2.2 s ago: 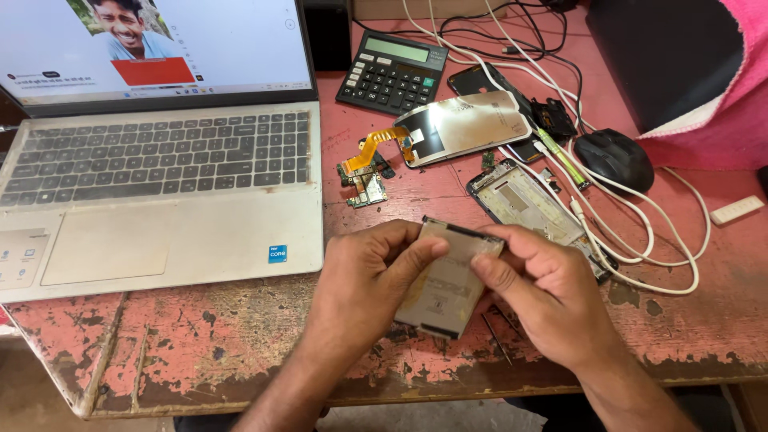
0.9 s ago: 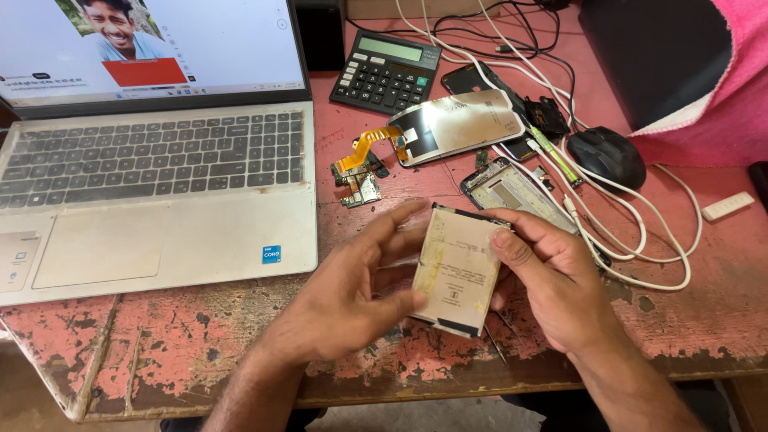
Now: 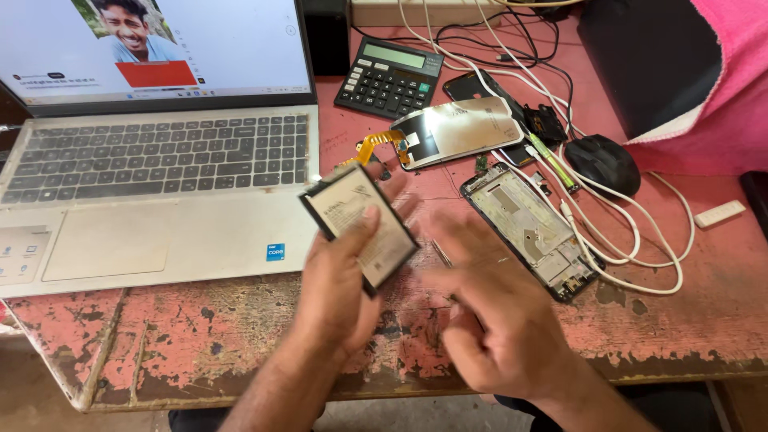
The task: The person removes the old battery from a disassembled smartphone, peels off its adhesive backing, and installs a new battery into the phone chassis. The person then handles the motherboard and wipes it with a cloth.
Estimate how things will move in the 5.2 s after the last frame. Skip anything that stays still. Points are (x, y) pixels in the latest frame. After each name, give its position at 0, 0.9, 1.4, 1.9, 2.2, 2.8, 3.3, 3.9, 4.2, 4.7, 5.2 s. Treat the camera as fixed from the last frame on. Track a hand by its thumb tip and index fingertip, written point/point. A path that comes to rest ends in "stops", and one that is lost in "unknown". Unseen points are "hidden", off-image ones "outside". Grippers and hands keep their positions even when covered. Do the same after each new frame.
flat phone battery: (358, 226) (443, 219) (408, 239) (232, 182) (270, 204) (269, 205) (257, 207) (410, 295) (410, 296) (389, 306) (389, 306)
phone chassis frame: (530, 230) (530, 230) (530, 230) (530, 230) (530, 230) (530, 230) (530, 230) (520, 213) (518, 218) (535, 228) (575, 189)
left hand: (371, 208)/(384, 176) (377, 193)/(366, 229) (395, 212)/(427, 182) (219, 178)/(206, 154) (259, 195)/(242, 173) (259, 199)/(234, 173) (248, 201)/(224, 178) (403, 291)/(406, 249) (406, 278)/(404, 244) (409, 274)/(403, 272) (427, 263)/(426, 255)
right hand: (435, 305)/(422, 261) (458, 215)/(442, 204) (434, 299)/(453, 180) (336, 393)/(328, 288) (396, 312)/(417, 203) (361, 360)/(350, 251) (359, 330)/(363, 232) (528, 237)/(544, 185) (524, 236)/(552, 188) (549, 274)/(564, 214) (634, 179)/(623, 160)

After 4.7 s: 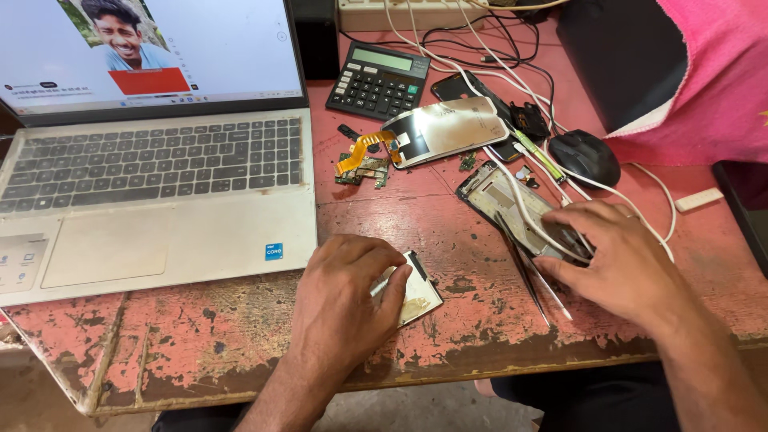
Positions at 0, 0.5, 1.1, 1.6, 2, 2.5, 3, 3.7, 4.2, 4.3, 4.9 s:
phone chassis frame: (523, 220) (559, 182) (470, 235) (440, 198) (446, 205) (409, 184) (409, 214) (296, 170) (294, 177) (295, 176) (287, 170)
phone display panel with orange flex cable: (445, 131) (445, 131) (445, 131) (445, 131) (445, 131) (445, 131) (445, 131) (445, 131) (455, 115) (468, 114) (456, 147)
thin black antenna wire: hidden hidden hidden hidden hidden (268, 227) (239, 224) (199, 219) (201, 221) (202, 220) (212, 226)
left hand: (404, 269)/(398, 267) (421, 257)/(420, 249) (365, 231)/(347, 191) (391, 205)/(387, 198) (373, 201)/(351, 145) (366, 204)/(352, 159) (351, 222)/(346, 210) (273, 196)/(235, 185) (270, 198)/(231, 186) (272, 200)/(238, 189) (277, 203)/(235, 191)
right hand: (538, 264)/(550, 207) (614, 170)/(603, 153) (503, 208)/(496, 211) (481, 202)/(478, 182) (490, 220)/(497, 209) (469, 216)/(543, 111) (480, 212)/(472, 191) (483, 179)/(482, 136) (469, 151)/(450, 82) (476, 142)/(459, 75) (469, 184)/(455, 108)

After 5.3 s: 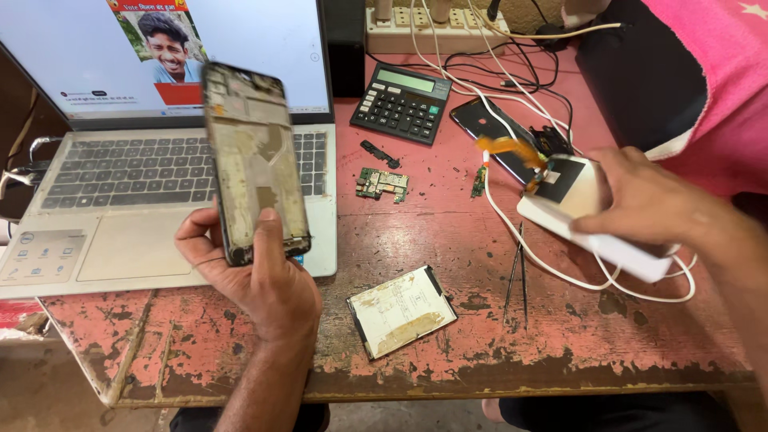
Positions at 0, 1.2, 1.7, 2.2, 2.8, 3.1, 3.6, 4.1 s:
phone chassis frame: (256, 164) (376, 260) (418, 272) (418, 272) (418, 272) (418, 272) (411, 269) (309, 217)
black plastic speaker strip: (380, 154) (443, 152) (415, 223) (425, 216) (453, 233) (459, 236) (508, 218) (431, 284)
left hand: (266, 214)/(227, 220) (335, 245)/(336, 233) (422, 237)/(402, 228) (434, 234)/(428, 230) (433, 232)/(435, 211) (431, 242)/(400, 166) (425, 325)/(402, 224) (302, 217)/(338, 176)
right hand: (575, 228)/(595, 153) (451, 171)/(457, 160) (442, 243)/(435, 231) (448, 250)/(445, 240) (481, 216)/(472, 206) (464, 240)/(455, 229) (501, 214)/(490, 200) (426, 276)/(421, 241)

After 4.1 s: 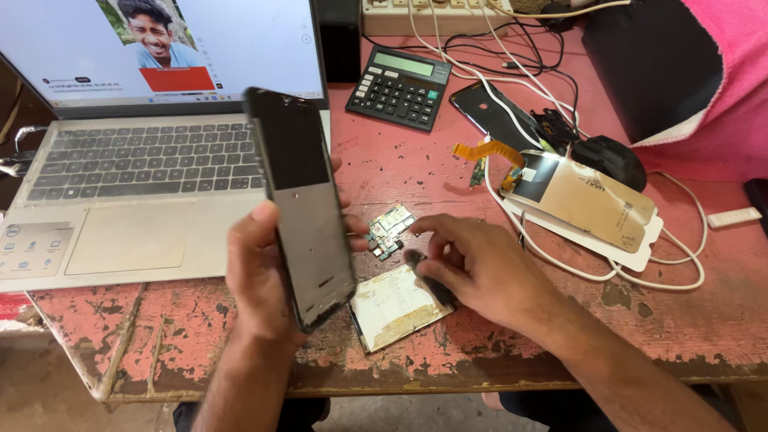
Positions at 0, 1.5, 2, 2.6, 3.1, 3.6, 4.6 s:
flat phone battery: (400, 306) (475, 237) (453, 252) (453, 252) (453, 252) (473, 244) (511, 172)
phone chassis frame: (300, 208) (357, 210) (358, 211) (311, 191) (310, 198) (325, 196) (381, 219)
black plastic speaker strip: (428, 276) hidden hidden hidden hidden hidden (468, 242)
thin black antenna wire: hidden (390, 241) (391, 242) hidden hidden (447, 164) (447, 164)
left hand: (293, 209)/(332, 165) (349, 219)/(341, 178) (349, 218)/(341, 182) (318, 209)/(287, 172) (315, 215)/(284, 178) (333, 218)/(306, 178) (373, 221)/(376, 193)
right hand: (424, 268)/(419, 232) (469, 208)/(464, 192) (437, 253)/(431, 239) (461, 233)/(457, 239) (479, 193)/(484, 153) (460, 240)/(461, 206) (536, 179)/(538, 140)

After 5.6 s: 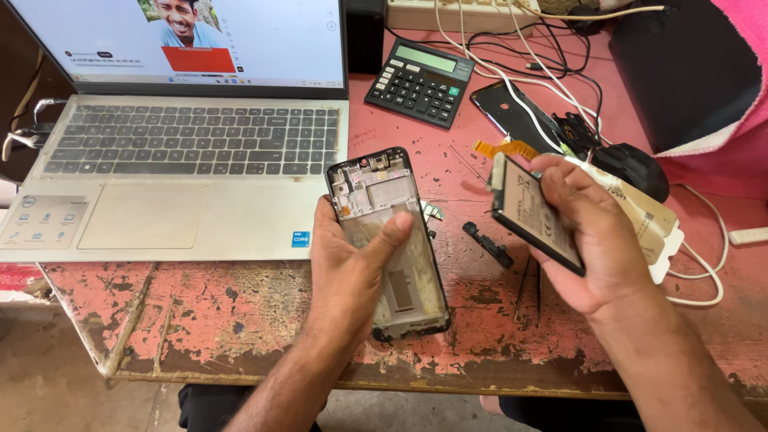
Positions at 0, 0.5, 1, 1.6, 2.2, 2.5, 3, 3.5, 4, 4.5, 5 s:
flat phone battery: (536, 214) (528, 173) (515, 210) (521, 214) (481, 223) (460, 224) (447, 233) (441, 235) (441, 236) (349, 219) (366, 249)
phone chassis frame: (389, 244) (398, 212) (400, 221) (392, 209) (405, 205) (436, 206) (431, 213) (425, 215) (433, 215) (348, 199) (369, 222)
left hand: (407, 225)/(371, 197) (404, 233)/(377, 187) (388, 209)/(387, 190) (407, 227)/(356, 181) (395, 226)/(395, 188) (405, 235)/(424, 205) (409, 238)/(418, 202) (400, 231)/(411, 201) (441, 264)/(432, 223) (341, 196)/(345, 183) (328, 186)/(361, 191)
right hand: (561, 176)/(546, 168) (555, 184)/(531, 165) (526, 211)/(503, 189) (535, 207)/(512, 205) (451, 269)/(474, 177) (422, 280)/(482, 211) (425, 288)/(461, 217) (474, 243)/(462, 213) (474, 266)/(464, 249) (517, 210)/(511, 195) (425, 244)/(429, 193)

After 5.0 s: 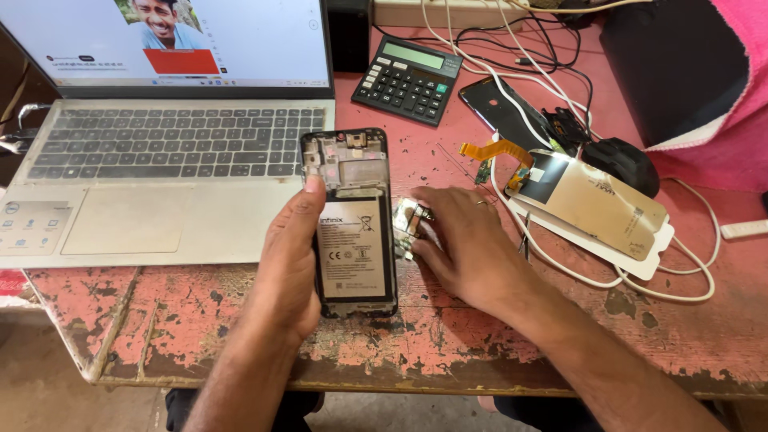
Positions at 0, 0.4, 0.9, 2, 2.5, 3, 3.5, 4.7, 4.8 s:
flat phone battery: (353, 250) (374, 258) (396, 263) hidden hidden (404, 306) stops
phone chassis frame: (349, 223) (370, 230) (397, 259) (404, 274) stops
green phone motherboard: (409, 224) (469, 213) (458, 233) (418, 240) (420, 245) (414, 238) stops
left hand: (313, 188)/(349, 192) (362, 199)/(367, 216) (417, 268)/(367, 202) (432, 249)/(429, 238) (441, 257)/(440, 253) (432, 240)/(438, 236) (426, 240)/(428, 242) (426, 242)/(427, 230) (427, 237)/(428, 224)
right hand: (414, 244)/(417, 193) (485, 207)/(475, 177) (485, 224)/(474, 193) (459, 245)/(450, 231) (458, 244)/(458, 236) (473, 225)/(472, 227) (452, 233)/(452, 225) (698, 187)/(688, 170) (696, 174)/(682, 149)

